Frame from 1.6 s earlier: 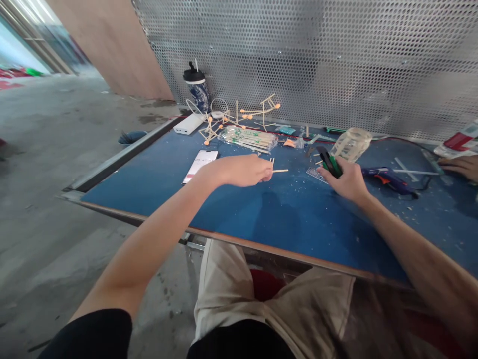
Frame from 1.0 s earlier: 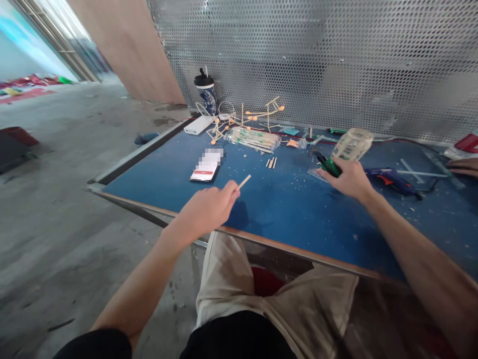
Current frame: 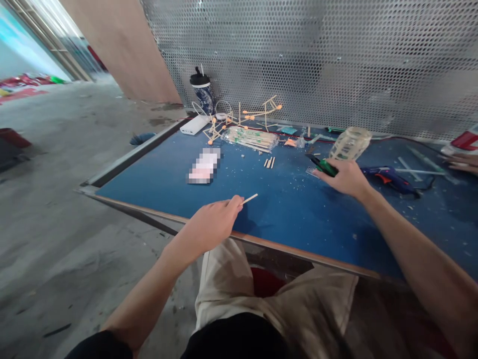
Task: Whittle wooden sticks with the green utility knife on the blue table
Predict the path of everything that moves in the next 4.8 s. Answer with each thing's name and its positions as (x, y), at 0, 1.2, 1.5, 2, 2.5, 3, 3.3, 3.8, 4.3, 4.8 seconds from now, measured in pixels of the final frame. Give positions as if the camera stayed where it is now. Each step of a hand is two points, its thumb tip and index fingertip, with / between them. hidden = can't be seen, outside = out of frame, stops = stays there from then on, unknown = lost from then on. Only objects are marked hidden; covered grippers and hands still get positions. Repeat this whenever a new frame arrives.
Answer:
thin wooden stick: (247, 199) (276, 188) (279, 193) (288, 187) (288, 193) (289, 198) (283, 210) (286, 215) stops
green utility knife: (326, 168) (328, 169) (327, 170) (324, 170) (319, 172) (317, 188) (313, 195) (308, 202) stops
left hand: (240, 210)/(239, 211) (269, 191)/(272, 194) (269, 196)/(274, 198) (281, 186)/(279, 192) (281, 188)/(283, 192) (280, 191)/(280, 197) (280, 203)/(276, 209) (280, 207)/(276, 213) stops
right hand: (315, 173)/(327, 175) (317, 175)/(328, 176) (316, 175)/(328, 177) (314, 176)/(322, 179) (312, 176)/(310, 170) (305, 195)/(311, 191) (301, 201)/(309, 200) (298, 208)/(306, 203) (298, 205)/(309, 201) (296, 209)/(305, 203)

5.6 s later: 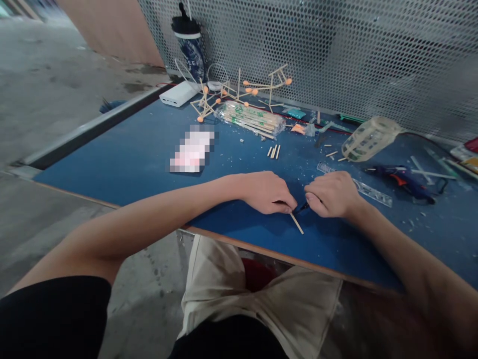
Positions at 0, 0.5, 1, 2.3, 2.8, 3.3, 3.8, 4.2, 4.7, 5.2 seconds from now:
thin wooden stick: (295, 219) (296, 219) (297, 220) (304, 220) (304, 220) (305, 220) (301, 214) stops
green utility knife: (305, 206) (303, 207) (303, 210) (309, 206) (311, 207) (319, 204) (311, 202) (311, 202) (310, 203) (307, 203)
left hand: (289, 211)/(283, 216) (289, 210)/(283, 215) (289, 210)/(283, 215) (300, 212)/(294, 216) (300, 213)/(296, 218) (302, 213)/(296, 218) (297, 209)/(294, 214) (299, 210)/(296, 215) (296, 209)/(293, 213) (293, 209)/(291, 213)
right hand: (308, 194)/(318, 202) (306, 195)/(315, 203) (305, 195)/(316, 202) (314, 196)/(319, 200) (314, 196)/(320, 201) (319, 191)/(323, 200) (312, 191)/(318, 200) stops

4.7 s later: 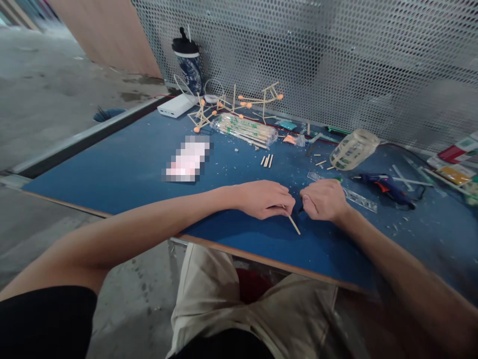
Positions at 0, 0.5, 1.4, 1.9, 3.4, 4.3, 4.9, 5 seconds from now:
thin wooden stick: (292, 221) (291, 222) (291, 219) (291, 219) (292, 220) (293, 218) (277, 230) (277, 230)
green utility knife: (302, 209) (299, 210) (301, 210) (302, 210) (302, 210) (316, 197) (309, 222) (313, 217)
left hand: (288, 215)/(285, 220) (285, 215)/(284, 219) (288, 215)/(286, 219) (287, 215)/(287, 221) (288, 217)/(288, 221) (290, 215)/(290, 219) (276, 228)/(276, 230) (275, 229)/(275, 231)
right hand: (304, 196)/(310, 205) (301, 197)/(308, 205) (303, 197)/(311, 206) (305, 197)/(311, 206) (305, 197)/(312, 206) (312, 185)/(313, 201) (297, 225)/(292, 225) (292, 231)/(289, 228)

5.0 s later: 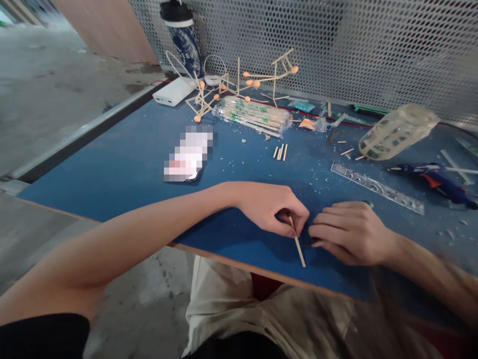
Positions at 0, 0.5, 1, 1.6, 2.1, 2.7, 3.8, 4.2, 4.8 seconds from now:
right hand: (315, 241)/(311, 237) (313, 241)/(312, 238) (314, 243)/(318, 242) (314, 243)/(317, 241) (314, 242)/(320, 243) (315, 240)/(324, 242) (312, 238)/(321, 239) (311, 238)/(321, 240) (307, 234)/(307, 229)

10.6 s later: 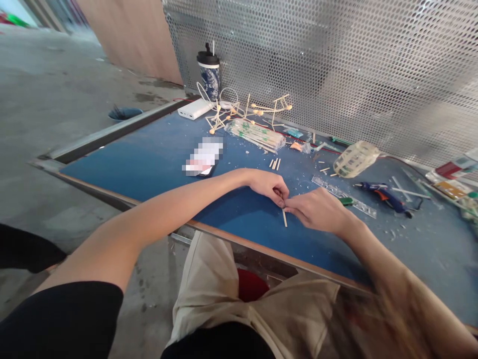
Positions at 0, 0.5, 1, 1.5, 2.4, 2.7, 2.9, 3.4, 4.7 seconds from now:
thin wooden stick: (285, 214) (285, 214) (285, 215) (285, 214) (293, 201) (303, 182) (300, 180) (301, 193) (290, 202)
green utility knife: (323, 204) (321, 205) (320, 203) (322, 205) (318, 194) hidden hidden hidden (331, 201)
left hand: (283, 209)/(281, 209) (284, 210)/(284, 210) (284, 209)/(285, 210) (284, 209)/(286, 211) (292, 198)/(293, 201) (299, 179)/(301, 181) (301, 181)/(301, 181) (296, 192)/(294, 204) (285, 199)/(284, 201)
right hand: (288, 209)/(288, 212) (293, 208)/(297, 213) (292, 210)/(293, 213) (292, 208)/(295, 214) (306, 192)/(307, 196) (311, 183)/(306, 178) (306, 186)/(302, 187) (307, 196)/(300, 201) (319, 202)/(322, 191)

